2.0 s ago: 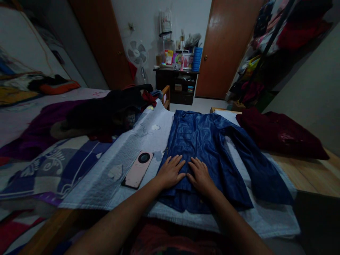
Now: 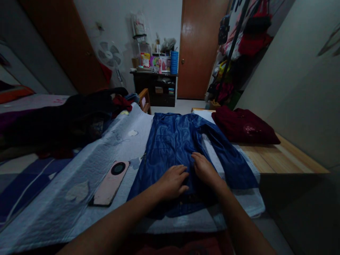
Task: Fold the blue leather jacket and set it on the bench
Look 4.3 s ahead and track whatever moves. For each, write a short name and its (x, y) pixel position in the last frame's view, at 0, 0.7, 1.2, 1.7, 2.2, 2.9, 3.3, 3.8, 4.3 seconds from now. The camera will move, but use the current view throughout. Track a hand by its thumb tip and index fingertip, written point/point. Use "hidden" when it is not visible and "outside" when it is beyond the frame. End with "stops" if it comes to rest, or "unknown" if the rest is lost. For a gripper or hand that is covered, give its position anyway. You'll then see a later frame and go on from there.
left hand: (186, 188)/(189, 177) (190, 196)/(197, 193) (194, 184)/(196, 183) (203, 203)/(201, 189) (199, 194)/(204, 196) (201, 176)/(202, 170) (204, 191)/(205, 170) (203, 163)/(205, 161) (197, 156)/(195, 147)
right hand: (196, 162)/(189, 156) (199, 151)/(195, 149) (198, 159)/(197, 161) (202, 164)/(199, 164) (203, 164)/(200, 165) (205, 157)/(201, 154) (222, 159)/(227, 154) (220, 147)/(218, 143) (213, 152)/(209, 151)

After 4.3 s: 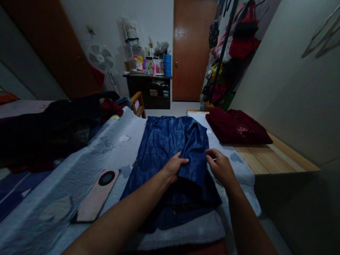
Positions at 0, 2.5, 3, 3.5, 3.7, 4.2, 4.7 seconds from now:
blue leather jacket: (173, 160) (159, 163) stops
left hand: (190, 161)/(188, 151) (111, 152)/(114, 146) (125, 160)/(128, 145) (173, 164)/(170, 151) (176, 168)/(171, 154) (184, 191)/(183, 174) (182, 189)/(180, 178)
right hand: (207, 156)/(203, 155) (177, 199)/(175, 187) (178, 216)/(173, 201) (188, 185)/(182, 180) stops

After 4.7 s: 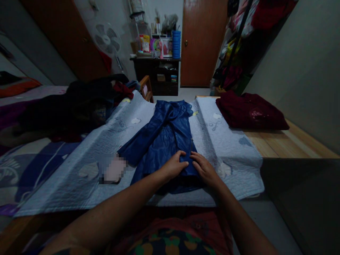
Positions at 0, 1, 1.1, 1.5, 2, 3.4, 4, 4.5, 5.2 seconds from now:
blue leather jacket: (170, 142) (170, 142) (170, 142) (170, 143) (170, 143) (170, 144) (170, 141) (170, 138) (173, 135)
left hand: (189, 164)/(187, 155) (191, 164)/(188, 151) (190, 168)/(186, 151) (186, 177)/(185, 155) (185, 177)/(190, 173) (187, 139)/(187, 131) (178, 133)/(181, 134) (180, 106)/(183, 105) (180, 108)/(179, 106)
right hand: (194, 163)/(189, 157) (205, 176)/(200, 168) (207, 179)/(200, 169) (206, 178)/(197, 171) (205, 181)/(196, 172) (187, 155)/(183, 148) (183, 119)/(181, 114) (180, 124)/(181, 119) (181, 124)/(181, 119)

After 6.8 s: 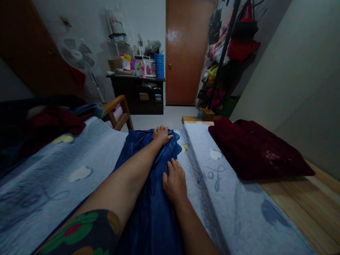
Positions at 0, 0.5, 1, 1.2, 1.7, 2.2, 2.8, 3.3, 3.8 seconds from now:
blue leather jacket: (151, 193) (150, 195) (150, 196) (150, 196) (150, 196) (147, 208) (142, 223) (139, 221) (136, 220)
left hand: (173, 135)/(169, 130) (175, 147)/(175, 140) (176, 149)/(175, 139) (175, 146)/(174, 137) (177, 149)/(174, 139) (155, 160)/(155, 145) outside/(103, 199) outside outside/(11, 247)
right hand: (166, 173)/(168, 162) (166, 173)/(168, 162) (166, 174)/(168, 162) (166, 174)/(168, 162) (166, 174)/(169, 162) (166, 174)/(169, 162) (166, 173)/(169, 162) (166, 160)/(165, 156) (159, 156)/(160, 149)

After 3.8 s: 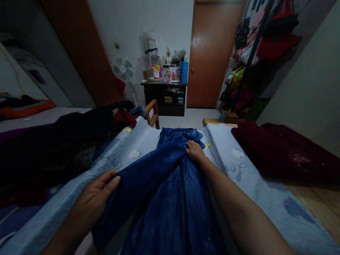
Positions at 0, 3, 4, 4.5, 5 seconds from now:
left hand: (125, 179)/(126, 176) (168, 163)/(169, 162) (195, 189)/(192, 169) (195, 168)/(192, 154) (194, 175)/(193, 161)
right hand: (186, 149)/(186, 143) (188, 141)/(189, 142) (187, 138)/(187, 136) (189, 134)/(188, 134) (186, 135)/(186, 135)

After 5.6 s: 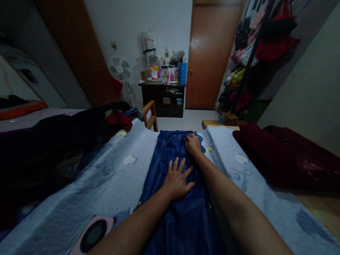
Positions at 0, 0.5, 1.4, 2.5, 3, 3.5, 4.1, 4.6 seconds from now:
blue leather jacket: (177, 191) (177, 190) (178, 195) (177, 207) stops
left hand: (194, 184)/(193, 167) (194, 184)/(193, 168) (188, 171)/(188, 158) (173, 185)/(174, 170) (174, 240)/(174, 210) outside outside outside
right hand: (186, 142)/(183, 140) (180, 147)/(183, 141) (191, 153)/(188, 145) (184, 185)/(186, 167) (174, 229)/(176, 202) outside/(179, 238) outside outside

